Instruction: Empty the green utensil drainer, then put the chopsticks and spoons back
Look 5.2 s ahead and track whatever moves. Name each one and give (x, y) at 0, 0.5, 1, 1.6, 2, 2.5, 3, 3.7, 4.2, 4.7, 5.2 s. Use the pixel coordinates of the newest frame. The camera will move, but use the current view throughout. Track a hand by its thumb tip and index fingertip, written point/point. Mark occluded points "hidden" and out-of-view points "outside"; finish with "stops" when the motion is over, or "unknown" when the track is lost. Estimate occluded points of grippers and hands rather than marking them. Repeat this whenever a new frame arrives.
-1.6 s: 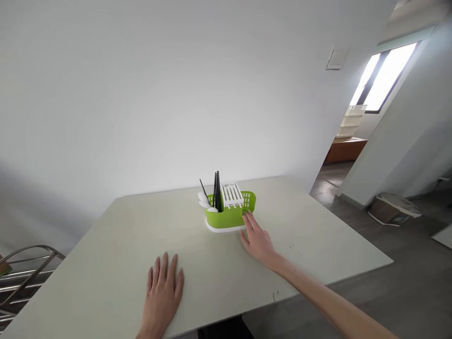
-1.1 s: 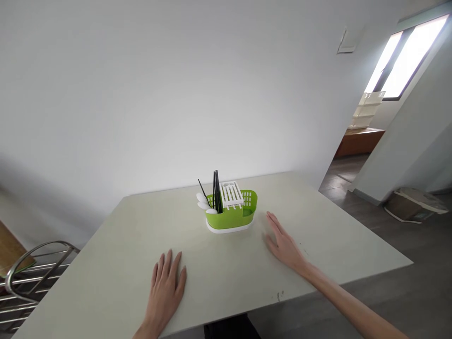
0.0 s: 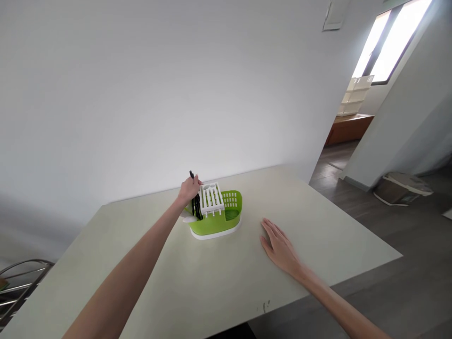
bunch of black chopsticks: (196, 198) (125, 192) (113, 269) (133, 257) (103, 290) (110, 286) (106, 286) (111, 277) (100, 293) stops
left hand: (200, 175)/(201, 185) (92, 171)/(91, 180) (123, 237)/(111, 261) (146, 254)/(141, 268) (125, 276)/(116, 279) (128, 276)/(121, 271) (127, 280)/(116, 269) (120, 279)/(115, 268) (158, 261)/(155, 240) (206, 218)/(199, 200) (197, 207)/(199, 200)
right hand: (262, 237)/(260, 220) (264, 239)/(261, 224) (266, 241)/(264, 226) (268, 243)/(266, 229) (269, 243)/(266, 229) (269, 243)/(266, 229) (268, 242)/(265, 229) stops

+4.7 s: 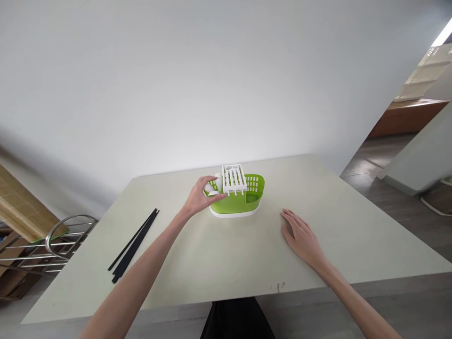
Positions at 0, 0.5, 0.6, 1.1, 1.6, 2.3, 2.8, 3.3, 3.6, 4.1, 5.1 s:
bunch of white spoons: (213, 186) (212, 186) (214, 185) (217, 182) (217, 180) (215, 177) (214, 180) (214, 182) (215, 181) (212, 188) (214, 186)
left hand: (225, 195)/(219, 178) (217, 183)/(219, 178) (218, 181)/(220, 175) (215, 178)/(223, 176) (218, 176)/(222, 179) (220, 177)/(217, 172) (215, 178)/(214, 179) (213, 176)/(212, 178) (216, 176)/(214, 181) (212, 170)/(207, 179) (211, 183)/(212, 182)

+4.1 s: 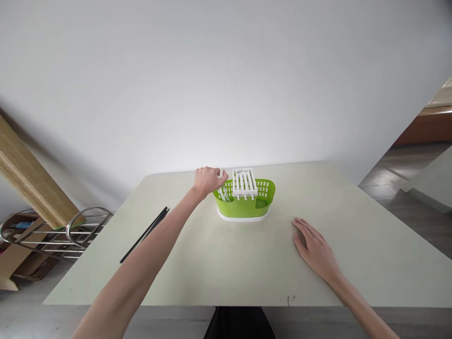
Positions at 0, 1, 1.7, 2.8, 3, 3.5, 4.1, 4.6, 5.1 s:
bunch of white spoons: (222, 189) (224, 187) (228, 183) (230, 193) (230, 195) (230, 195) (227, 195) (222, 191) (220, 189)
left hand: (223, 172)/(218, 180) (222, 184)/(223, 183) (226, 183)/(228, 171) (224, 186)/(231, 186) (224, 189)/(231, 190) (236, 201)/(232, 196) (230, 201)/(233, 196) (222, 194)/(226, 189) (219, 189)/(220, 187)

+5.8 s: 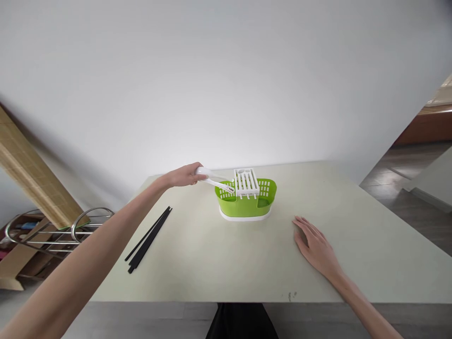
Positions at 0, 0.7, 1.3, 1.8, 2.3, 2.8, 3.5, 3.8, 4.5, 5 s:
bunch of white spoons: (214, 179) (194, 205) (180, 223) (184, 226) (183, 228) (182, 229) (182, 230) (181, 232) (181, 236) (183, 239)

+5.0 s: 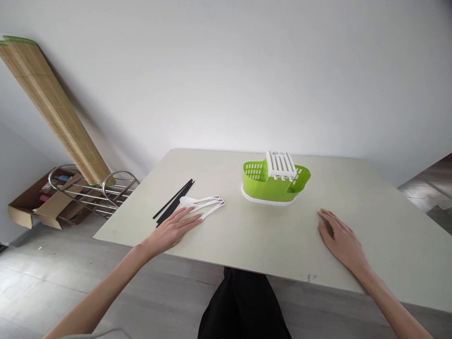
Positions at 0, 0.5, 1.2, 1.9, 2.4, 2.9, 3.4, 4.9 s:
green utensil drainer: (275, 181) (275, 181) (275, 181) (273, 182) (253, 175) (219, 165) (202, 162) (202, 162)
left hand: (182, 226)/(204, 221) (203, 221)/(213, 207) (213, 208)/(218, 195) (221, 229)/(224, 210) (220, 228)/(222, 210) (220, 228)/(222, 211) (218, 228)/(223, 213) (218, 236)/(225, 222)
right hand: (321, 225)/(318, 213) (321, 225)/(317, 213) (321, 224)/(317, 213) (288, 206)/(288, 187) (263, 194)/(263, 180) (233, 183)/(227, 167) (220, 182)/(212, 165) (291, 225)/(291, 209)

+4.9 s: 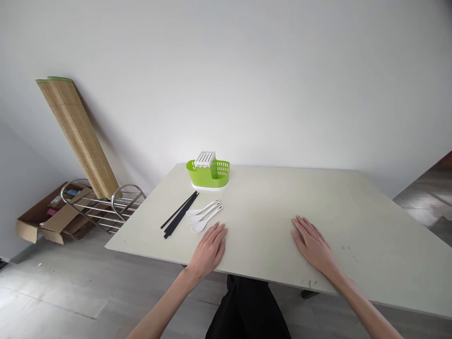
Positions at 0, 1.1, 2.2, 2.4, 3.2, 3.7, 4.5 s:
green utensil drainer: (208, 173) (208, 173) (208, 173) (208, 173) (216, 174) (259, 178) (273, 179)
left hand: (223, 243)/(230, 229) (168, 222)/(165, 220) (167, 223)/(166, 223) (167, 222)/(166, 223) (168, 223)/(166, 223) (172, 219)/(167, 220) (166, 217)/(165, 222)
right hand: (292, 234)/(292, 218) (293, 236)/(293, 220) (269, 219)/(269, 206) (240, 202)/(237, 188) (238, 191)/(229, 180) (282, 199)/(273, 183) (295, 203)/(290, 184)

